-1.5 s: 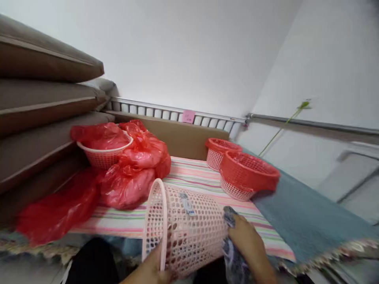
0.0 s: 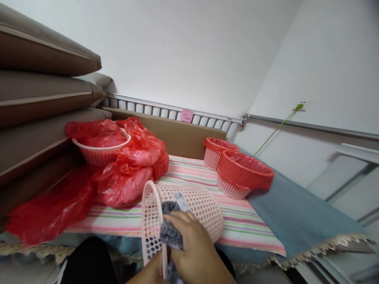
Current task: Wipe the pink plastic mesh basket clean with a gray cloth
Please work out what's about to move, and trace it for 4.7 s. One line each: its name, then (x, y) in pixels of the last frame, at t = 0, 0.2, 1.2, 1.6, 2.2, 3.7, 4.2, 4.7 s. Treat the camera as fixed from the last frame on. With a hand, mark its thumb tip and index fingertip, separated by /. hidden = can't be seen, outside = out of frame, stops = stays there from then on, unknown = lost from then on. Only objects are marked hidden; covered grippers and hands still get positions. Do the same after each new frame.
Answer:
pink plastic mesh basket: hidden (182, 222) (184, 227) (183, 229) (182, 228) (183, 229) (191, 231) (187, 222)
gray cloth: (171, 234) (191, 239) (204, 238) (213, 237) (199, 232) (193, 229) (233, 242) (179, 228)
right hand: (180, 253)/(162, 217) (203, 252)/(183, 215) (209, 235)/(200, 210) (216, 225)/(208, 202) (207, 232)/(198, 207) (195, 221)/(185, 205) (233, 223)/(222, 206) (185, 255)/(174, 221)

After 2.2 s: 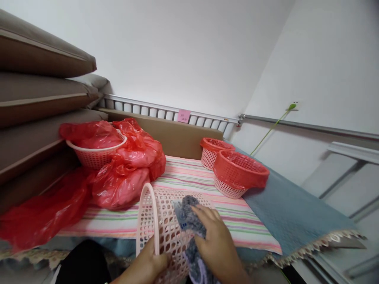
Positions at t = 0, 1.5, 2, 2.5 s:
pink plastic mesh basket: (175, 229) (177, 230) (184, 231) (182, 222)
gray cloth: (192, 233) (187, 230) (226, 242) (172, 229)
left hand: (175, 259)/(180, 228) (171, 275)/(175, 242) (178, 281)/(188, 244) (186, 272)/(188, 250)
right hand: (200, 232)/(191, 207) (188, 221)/(179, 205) (227, 223)/(216, 205) (177, 256)/(167, 222)

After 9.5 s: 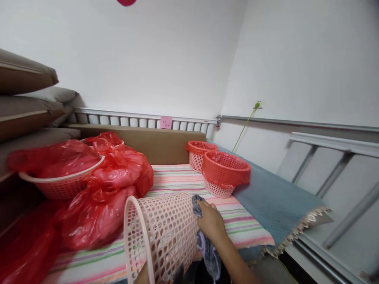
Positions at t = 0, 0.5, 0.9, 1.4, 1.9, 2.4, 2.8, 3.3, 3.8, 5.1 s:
gray cloth: (204, 237) (149, 240) (206, 246) (162, 243) (195, 248) (185, 247) (166, 244) (202, 250) (146, 248) (151, 248)
right hand: (204, 217)/(197, 201) (148, 274)/(142, 235) (207, 229)/(201, 209) (170, 255)/(162, 225) (197, 241)/(189, 217) (189, 243)/(181, 217) (173, 261)/(166, 228) (203, 231)/(199, 211) (150, 280)/(143, 235) (157, 268)/(150, 232)

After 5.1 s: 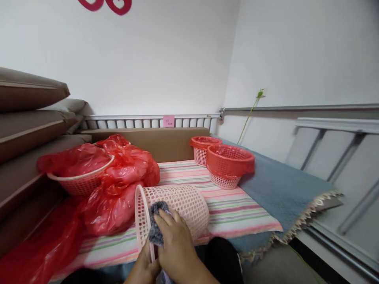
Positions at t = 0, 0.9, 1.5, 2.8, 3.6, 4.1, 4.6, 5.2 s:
pink plastic mesh basket: hidden (165, 222) (167, 220) (170, 215) (168, 222) (171, 213) (171, 219) (173, 215)
gray cloth: (157, 226) (188, 232) (181, 231) (152, 221) (203, 229) (155, 224) (205, 224) (153, 221)
right hand: (162, 242)/(156, 214) (188, 218)/(180, 200) (185, 228)/(176, 205) (156, 241)/(151, 213) (203, 214)/(199, 199) (157, 244)/(152, 214) (207, 208)/(202, 195) (157, 236)/(151, 210)

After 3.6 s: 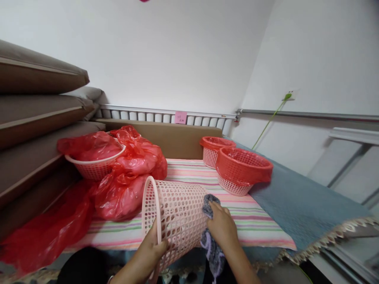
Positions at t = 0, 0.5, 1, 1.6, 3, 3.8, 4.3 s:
pink plastic mesh basket: (176, 219) (180, 211) (179, 216) (181, 213) (180, 214) (178, 223) hidden
gray cloth: (211, 233) (163, 219) (213, 227) (162, 216) (165, 218) (197, 230) (179, 227)
left hand: (173, 237)/(168, 207) (170, 238)/(169, 213) (170, 236)/(166, 212) (174, 247)/(173, 227) (172, 248)/(171, 234) (178, 250)/(178, 223) unknown
right hand: (212, 217)/(208, 201) (165, 240)/(161, 209) (217, 212)/(212, 197) (165, 232)/(160, 205) (162, 240)/(160, 212) (200, 216)/(195, 200) (182, 212)/(176, 198)

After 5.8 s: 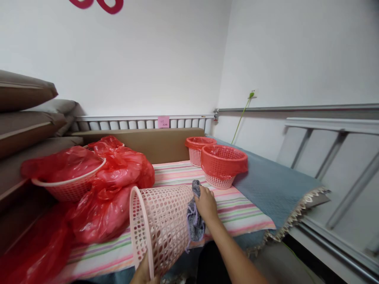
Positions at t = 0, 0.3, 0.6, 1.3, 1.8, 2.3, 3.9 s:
gray cloth: (195, 215) (187, 219) (190, 222) (179, 219) (191, 227) (143, 226) (193, 220)
left hand: (164, 262)/(163, 233) (158, 237)/(149, 212) (158, 250)/(153, 216) (156, 258)/(154, 227) (153, 244)/(145, 212) (152, 252)/(149, 230) (157, 262)/(156, 231)
right hand: (197, 194)/(198, 187) (184, 215)/(186, 190) (194, 214)/(190, 191) (186, 222)/(176, 203) (195, 218)/(188, 201) (140, 253)/(134, 224) (199, 212)/(192, 195)

